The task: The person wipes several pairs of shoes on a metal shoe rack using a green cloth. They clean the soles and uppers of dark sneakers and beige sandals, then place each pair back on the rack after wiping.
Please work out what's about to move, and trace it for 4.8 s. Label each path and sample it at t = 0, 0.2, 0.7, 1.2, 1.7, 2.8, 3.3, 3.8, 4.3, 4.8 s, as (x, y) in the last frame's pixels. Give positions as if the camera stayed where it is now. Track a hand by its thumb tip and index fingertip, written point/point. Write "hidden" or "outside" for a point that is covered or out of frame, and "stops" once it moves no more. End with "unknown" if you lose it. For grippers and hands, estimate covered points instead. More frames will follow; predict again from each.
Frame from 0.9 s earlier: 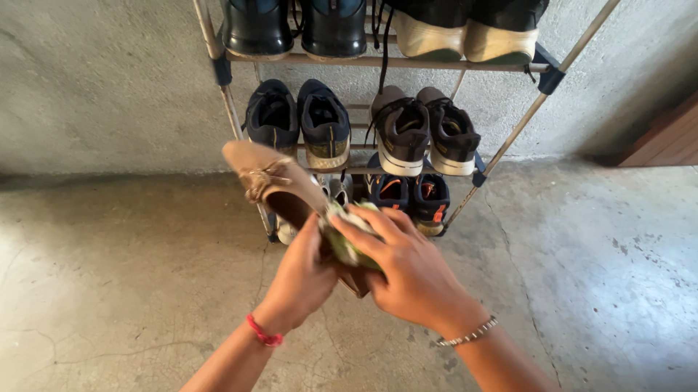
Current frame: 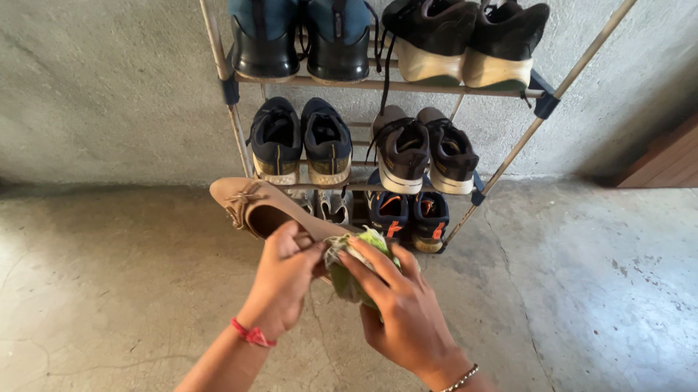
beige ballet flat with bow: (281, 218) (292, 231) (326, 213) (333, 221) (384, 210) hidden outside outside outside outside
green cloth: (358, 265) (356, 266) (350, 275) (378, 277) (454, 248) (669, 26) (606, 112) (615, 39) (529, 89) (548, 99)
left hand: (323, 242)/(325, 235) (312, 237)/(311, 232) (327, 221)/(330, 192) (285, 206)/(308, 191) (270, 205)/(315, 182) outside outside outside outside (392, 89)/(417, 34)
right hand: (372, 304)/(342, 253) (365, 301)/(357, 237) (358, 304)/(348, 245) (379, 307)/(357, 271) (444, 288)/(410, 281) (598, 100)/(608, 39) (577, 140)/(593, 105) (566, 67)/(587, 38) (502, 143)/(499, 104) (532, 146)/(509, 131)

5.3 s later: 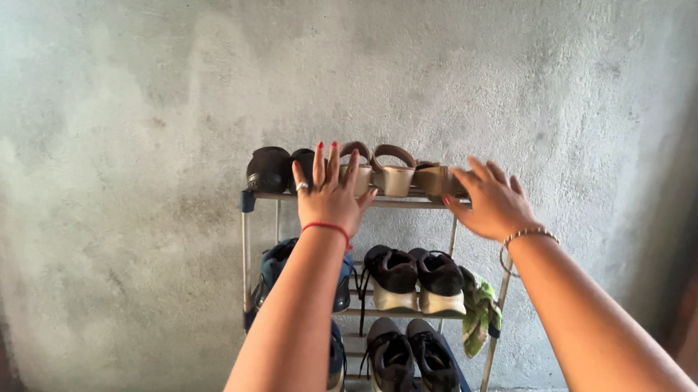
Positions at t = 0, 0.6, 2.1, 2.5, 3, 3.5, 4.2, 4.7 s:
left hand: (374, 193)/(355, 151) (392, 187)/(372, 146) (356, 310)/(342, 269) (374, 182)/(352, 153) (270, 204)/(326, 171) (346, 189)/(331, 174) (378, 214)/(361, 169) (381, 220)/(363, 178)
right hand: (445, 202)/(455, 169) (462, 192)/(476, 158) (440, 329)/(449, 290) (440, 175)/(455, 150) (585, 208)/(495, 169) (577, 194)/(504, 179) (422, 222)/(441, 175) (416, 209)/(442, 170)

